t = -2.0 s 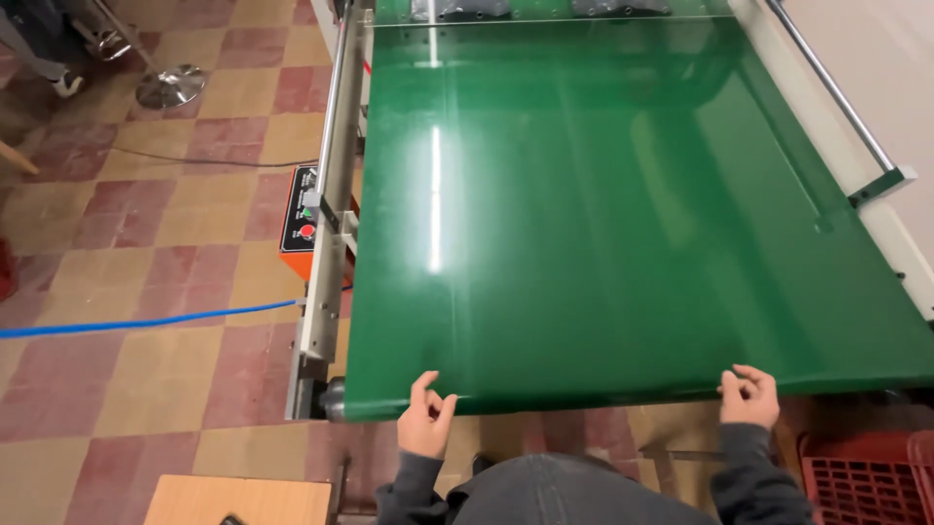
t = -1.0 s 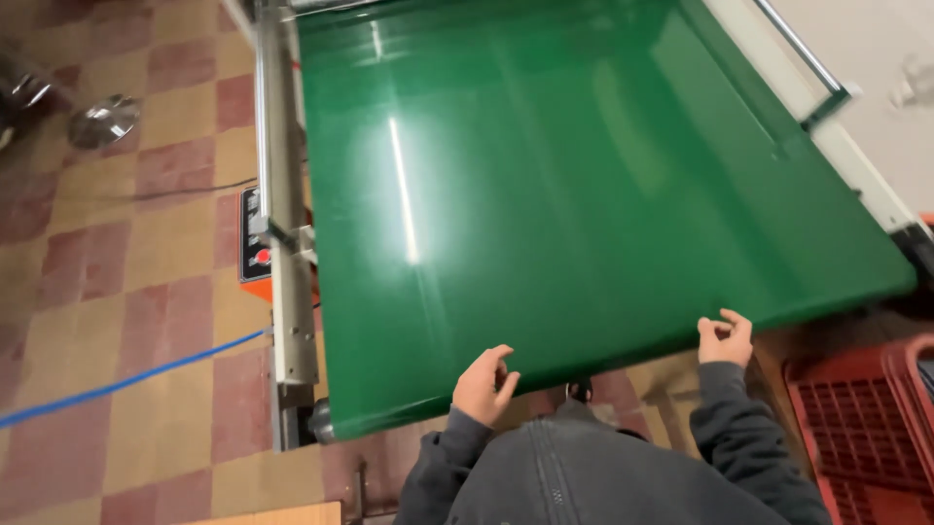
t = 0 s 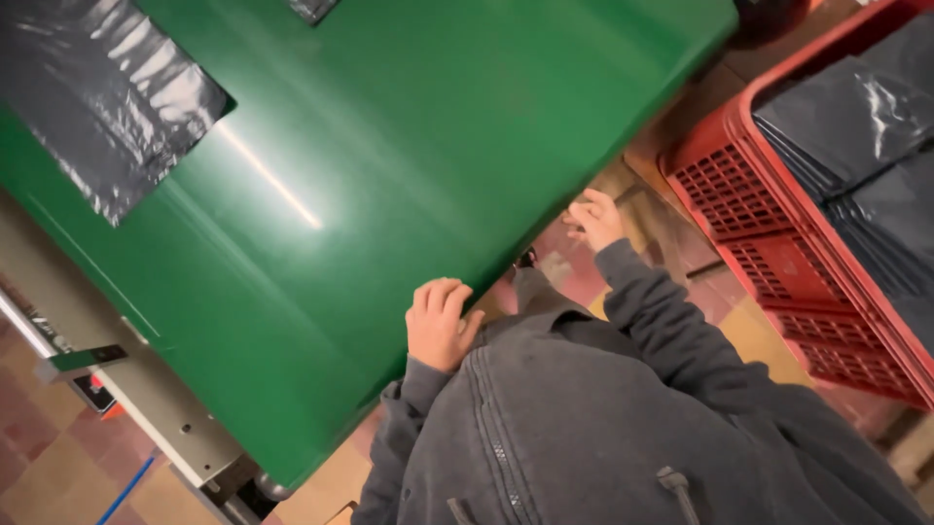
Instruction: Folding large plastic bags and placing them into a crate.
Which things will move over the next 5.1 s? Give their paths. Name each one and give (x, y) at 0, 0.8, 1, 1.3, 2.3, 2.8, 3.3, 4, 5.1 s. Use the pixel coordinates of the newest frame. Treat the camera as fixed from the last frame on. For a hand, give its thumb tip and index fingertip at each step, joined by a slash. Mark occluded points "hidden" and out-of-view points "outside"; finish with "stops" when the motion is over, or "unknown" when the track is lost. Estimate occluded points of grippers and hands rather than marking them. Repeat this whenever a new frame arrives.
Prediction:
dark gray plastic bag bundle: (312, 7) (312, 7) (460, 62) (431, 58) (469, 88) (460, 89) (443, 68) (494, 101) (536, 104)
left hand: (483, 312)/(470, 290) (536, 234)/(518, 179) (534, 211)/(506, 166) (526, 201)/(508, 166) (397, 142)/(399, 138) (362, 92)/(345, 87) (378, 102)/(421, 78) (473, 193)/(448, 158) (494, 118)/(483, 131)
right hand: (573, 205)/(587, 192) (586, 166)/(589, 163) (586, 108)/(612, 79) (565, 85)/(594, 59) outside/(555, 6) (472, 13)/outside outside (546, 137)/(526, 109) (501, 157)/(490, 114)

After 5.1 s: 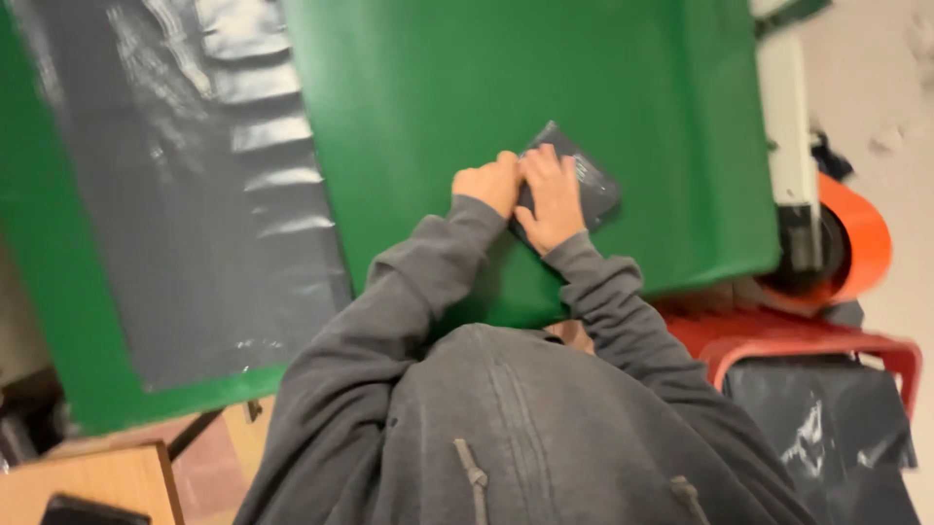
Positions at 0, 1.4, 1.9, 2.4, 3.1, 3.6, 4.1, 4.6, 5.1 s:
dark gray plastic bag bundle: (572, 181) (451, 280) stops
dark gray plastic bag bundle: (197, 175) (170, 168) (216, 210) (313, 203) (272, 183) (236, 216) (247, 224) (246, 272) (253, 262)
left hand: (520, 168)/(503, 174) (243, 286)/(199, 239) (127, 387)/(134, 362) (198, 141)/(192, 142) (164, 281)/(131, 255) (189, 289)/(151, 260) (250, 260)/(256, 227) (73, 220)/(117, 203) (177, 312)/(167, 309)
right hand: (514, 207)/(524, 165) (267, 258)/(272, 242) (363, 314)/(358, 309) (381, 122)/(392, 126) (387, 281)/(412, 246) (358, 225)/(381, 184) (304, 163)/(308, 132) (324, 285)/(297, 272) (319, 304)/(302, 283)

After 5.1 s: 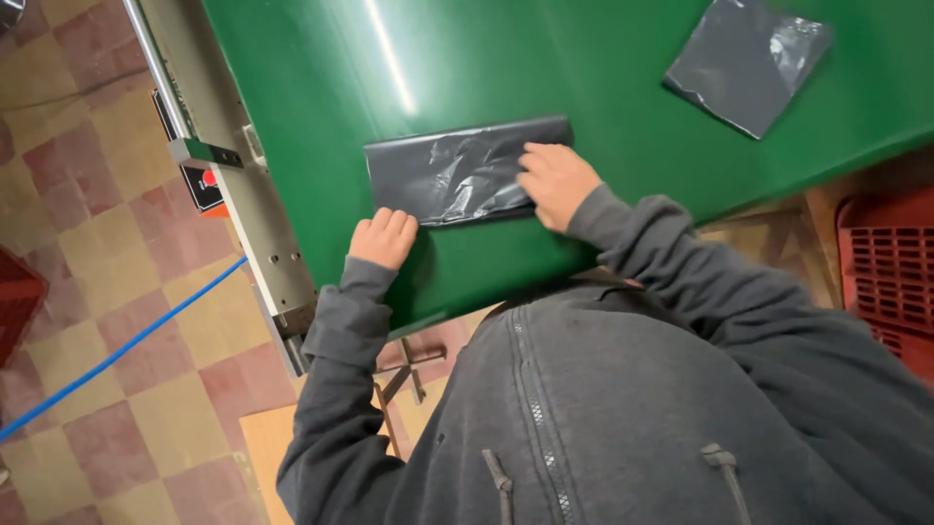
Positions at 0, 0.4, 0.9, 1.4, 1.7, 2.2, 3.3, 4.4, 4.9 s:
dark gray plastic bag bundle: (749, 61) (749, 61) (749, 61) (698, 59) (674, 59) outside hidden hidden hidden
dark gray plastic bag bundle: (467, 172) (512, 209) (524, 186) (616, 81) (609, 98) (772, 175) hidden hidden hidden
left hand: (418, 226)/(410, 225) (457, 183)/(486, 211) (499, 169)/(485, 169) (580, 63)/(561, 67) (586, 84)/(553, 62) (764, 173)/(805, 140) (601, 268)/(584, 282) (348, 176)/(316, 184) (361, 200)/(321, 180)
right hand: (533, 196)/(515, 177) (533, 256)/(513, 246) (550, 205)/(558, 193) (659, 76)/(675, 42) (648, 98)/(667, 58) (795, 206)/(805, 161) outside (880, 252)/(901, 255) (889, 248)/(882, 252)

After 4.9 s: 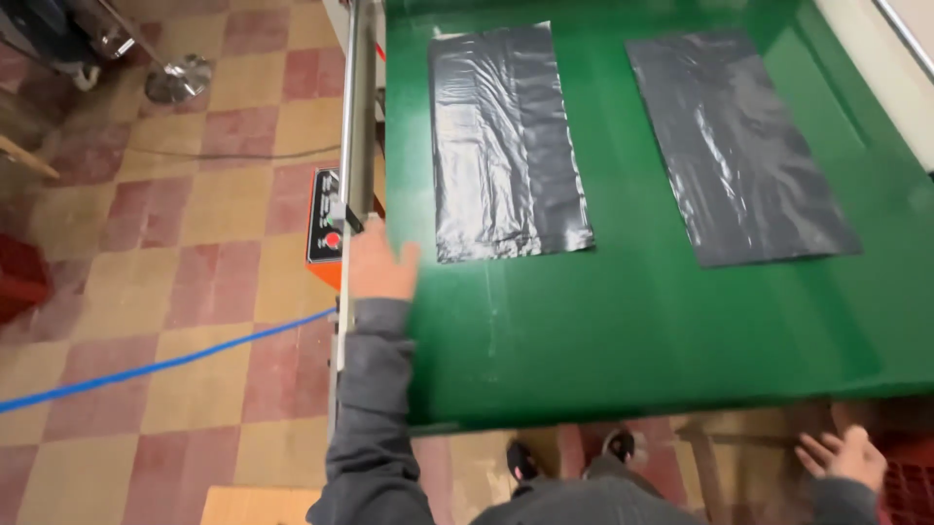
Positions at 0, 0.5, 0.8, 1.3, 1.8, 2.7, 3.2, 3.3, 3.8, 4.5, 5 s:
dark gray plastic bag bundle: (737, 146) (858, 315) (876, 293) (893, 314) (768, 234) (811, 229) (802, 241) (792, 242) (822, 269) (767, 294) (589, 355)
dark gray plastic bag bundle: (505, 143) (566, 279) (558, 278) (558, 265) stops
left hand: (409, 248)/(376, 218) (598, 332)/(576, 286) (641, 371)/(655, 314) (731, 415)/(792, 392) (671, 213)/(650, 212) (624, 201)/(678, 204) (749, 260)/(743, 218) (731, 266)/(720, 222) (699, 331)/(692, 317) (709, 267)/(681, 253) (398, 377)/(356, 353)
right hand: (862, 425)/(853, 428) (875, 423)/(859, 424) (864, 393)/(889, 386) (858, 428)/(889, 397) (798, 230)/(818, 223) (853, 239)/(844, 238) (709, 251)/(728, 204) (705, 257)/(730, 205) (704, 331)/(698, 296) (771, 327)/(775, 316) (501, 365)/(474, 355)

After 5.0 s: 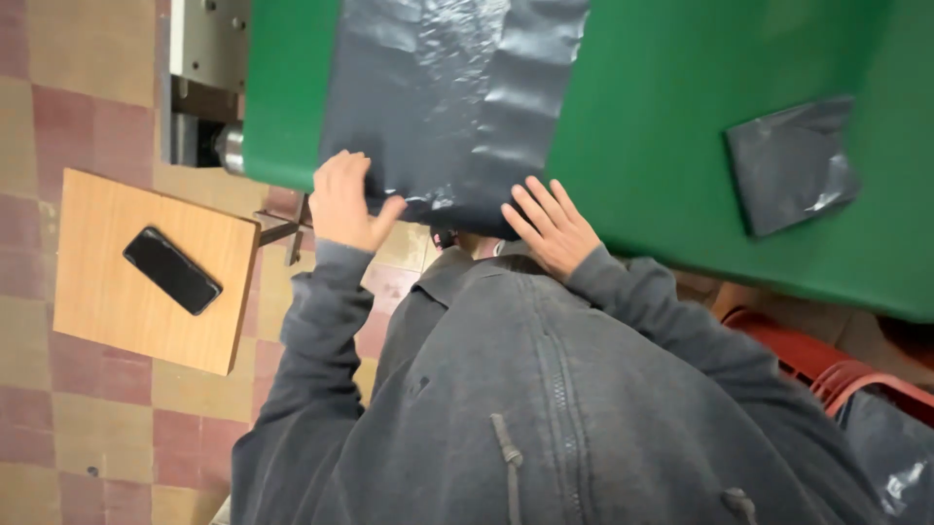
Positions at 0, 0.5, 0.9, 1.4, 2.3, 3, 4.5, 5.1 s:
dark gray plastic bag bundle: (792, 165) (792, 165) (792, 165) (792, 165) (792, 165) (792, 165) (670, 303) outside
dark gray plastic bag bundle: (452, 88) (447, 89) (445, 58) (444, 125) (449, 142) (408, 184) (652, 279) outside
left hand: (408, 204)/(368, 161) (329, 189)/(354, 152) (318, 25)/(326, 22) (362, 53)/(351, 43) (358, 84)/(348, 59) (345, 136)/(368, 187) (659, 271)/(669, 255) outside
right hand: (525, 230)/(501, 206) (471, 194)/(461, 185) (529, 70)/(540, 43) (509, 49)/(527, 5) (514, 177)/(494, 172) (401, 236)/(398, 238) (711, 313)/(761, 293) outside

